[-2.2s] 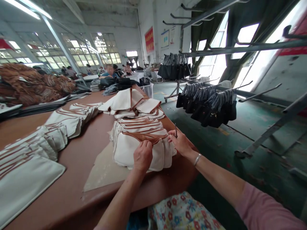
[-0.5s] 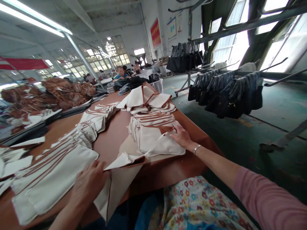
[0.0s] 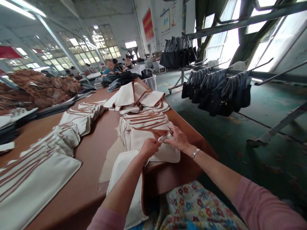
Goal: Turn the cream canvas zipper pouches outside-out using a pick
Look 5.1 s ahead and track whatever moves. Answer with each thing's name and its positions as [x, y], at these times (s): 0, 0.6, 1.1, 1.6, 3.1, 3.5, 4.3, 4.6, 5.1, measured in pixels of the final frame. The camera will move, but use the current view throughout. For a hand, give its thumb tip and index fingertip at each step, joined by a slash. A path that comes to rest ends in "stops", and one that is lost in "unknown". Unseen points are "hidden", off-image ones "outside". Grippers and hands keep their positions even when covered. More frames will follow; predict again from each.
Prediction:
cream canvas zipper pouch with brown trim: [127, 188] [147, 188] outside outside [179, 212] [181, 205] [180, 200] stops
thin dark metal pick: [171, 131] [168, 137] [126, 161] [66, 225] [176, 169] [175, 162] [177, 160] [179, 160] [180, 161]
left hand: [163, 141]/[160, 148] [129, 152]/[130, 158] outside outside [167, 178]/[169, 183] [164, 184]/[164, 183] [163, 179]/[165, 180] [161, 178]/[163, 179] [172, 181]/[169, 178]
right hand: [166, 139]/[169, 131] [166, 140]/[160, 132] [128, 179]/[126, 174] outside [182, 181]/[177, 178] [181, 177]/[178, 175] [180, 177]/[179, 173] [180, 177]/[180, 174] [183, 180]/[183, 174]

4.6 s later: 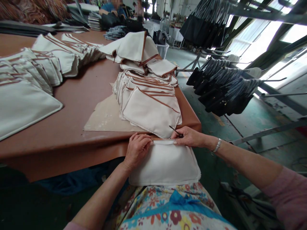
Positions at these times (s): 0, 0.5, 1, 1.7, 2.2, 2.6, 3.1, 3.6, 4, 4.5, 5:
cream canvas zipper pouch with brown trim: [166, 163] [166, 164] [166, 165] [167, 167] [168, 166] [166, 166] [165, 167] [165, 169] [165, 169] [165, 171] [163, 172]
thin dark metal pick: [176, 132] [178, 132] [180, 132] [180, 135] [166, 133] [170, 133] [173, 136] [176, 138] [178, 141] stops
left hand: [152, 143]/[153, 144] [164, 147]/[161, 144] [166, 144]/[162, 146] unknown
right hand: [174, 145]/[173, 143] [177, 148]/[175, 144] [180, 152]/[176, 144] [177, 146]/[178, 148] [168, 143]/[170, 145] [169, 144]/[168, 146] [171, 149]/[166, 148] [173, 151]/[167, 149] [174, 153]/[168, 151] [175, 153]/[169, 151] [174, 153]/[170, 152]

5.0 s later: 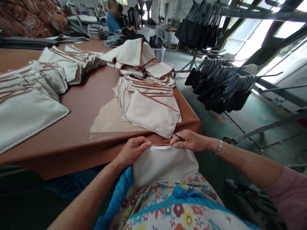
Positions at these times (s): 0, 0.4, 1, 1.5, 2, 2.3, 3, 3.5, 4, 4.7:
thin dark metal pick: [178, 137] [179, 139] [176, 147] [176, 142] [176, 143] [174, 143] [172, 146] [172, 143] [173, 146] [178, 144]
left hand: [151, 144]/[149, 150] [153, 148]/[157, 147] [154, 141]/[151, 148] [153, 141]/[158, 139] [161, 146]/[160, 152] [160, 142]/[160, 149] [166, 145]/[165, 149] [173, 150]/[176, 145] [170, 145]/[169, 149] [168, 141]/[163, 152]
right hand: [174, 147]/[171, 147] [175, 149]/[171, 149] [173, 158]/[180, 156] [172, 159]/[175, 159] [172, 159]/[179, 156] [172, 159]/[181, 154] [172, 164]/[178, 158] [174, 164]/[174, 158] [173, 162]/[175, 154] [172, 154]/[175, 154]

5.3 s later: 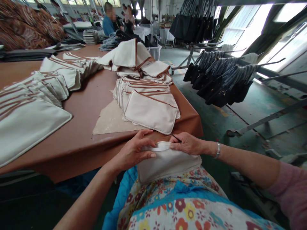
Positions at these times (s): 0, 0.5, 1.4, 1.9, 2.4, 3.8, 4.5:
cream canvas zipper pouch with brown trim: [168, 163] [168, 163] [168, 164] [168, 164] [166, 162] [160, 169] [163, 173]
thin dark metal pick: [177, 138] [178, 140] [174, 136] [172, 138] [156, 133] [164, 137] [170, 140]
left hand: [155, 156]/[156, 151] [155, 148]/[152, 151] [154, 148]/[148, 153] [153, 148]/[148, 153] [148, 147]/[143, 152] [150, 149]/[152, 153] [153, 147]/[151, 150]
right hand: [170, 148]/[172, 150] [172, 155]/[172, 152] [170, 143]/[180, 149] [168, 146]/[178, 149] [154, 142]/[162, 144] [160, 151]/[163, 152] [164, 155]/[168, 154]

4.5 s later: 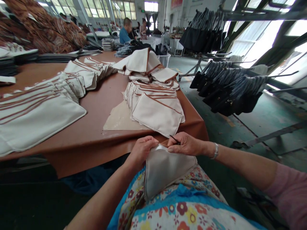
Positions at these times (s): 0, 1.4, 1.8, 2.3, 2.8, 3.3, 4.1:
cream canvas zipper pouch with brown trim: [166, 169] [165, 175] [167, 175] [167, 173] [168, 176] [169, 176] [172, 177]
thin dark metal pick: [175, 139] hidden [179, 147] [182, 146] [185, 147] [186, 149] [189, 151]
left hand: [159, 144]/[156, 147] [157, 136]/[152, 146] [160, 154]/[171, 153] [162, 149]/[163, 153] [165, 153]/[163, 156] [161, 159]/[166, 152] [161, 158]/[164, 156]
right hand: [169, 152]/[172, 153] [174, 172]/[178, 170] [175, 160]/[179, 163] [175, 158]/[182, 161] [178, 156]/[186, 162] [179, 156]/[187, 162] [178, 163]/[179, 164]

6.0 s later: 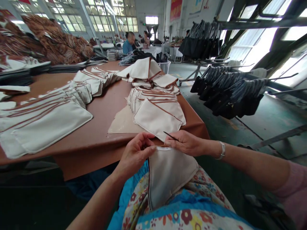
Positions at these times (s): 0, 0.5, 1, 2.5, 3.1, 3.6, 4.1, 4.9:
cream canvas zipper pouch with brown trim: [169, 172] [172, 173] [173, 174] [160, 177] [163, 178] [165, 185] [164, 177] [167, 181]
thin dark metal pick: [171, 137] [171, 139] [162, 125] [163, 127] [167, 138] [168, 132] [169, 125] [169, 130]
left hand: [157, 147]/[155, 138] [159, 146]/[156, 138] [158, 137]/[154, 126] [158, 142]/[157, 150] [158, 146]/[156, 152] [163, 149]/[165, 155] [160, 149]/[155, 154] [162, 148]/[152, 151]
right hand: [166, 145]/[171, 150] [166, 151]/[174, 153] [160, 142]/[160, 142] [157, 147]/[158, 145] [160, 147]/[159, 148] [165, 153]/[161, 153] [169, 137]/[170, 148] [164, 147]/[167, 150]

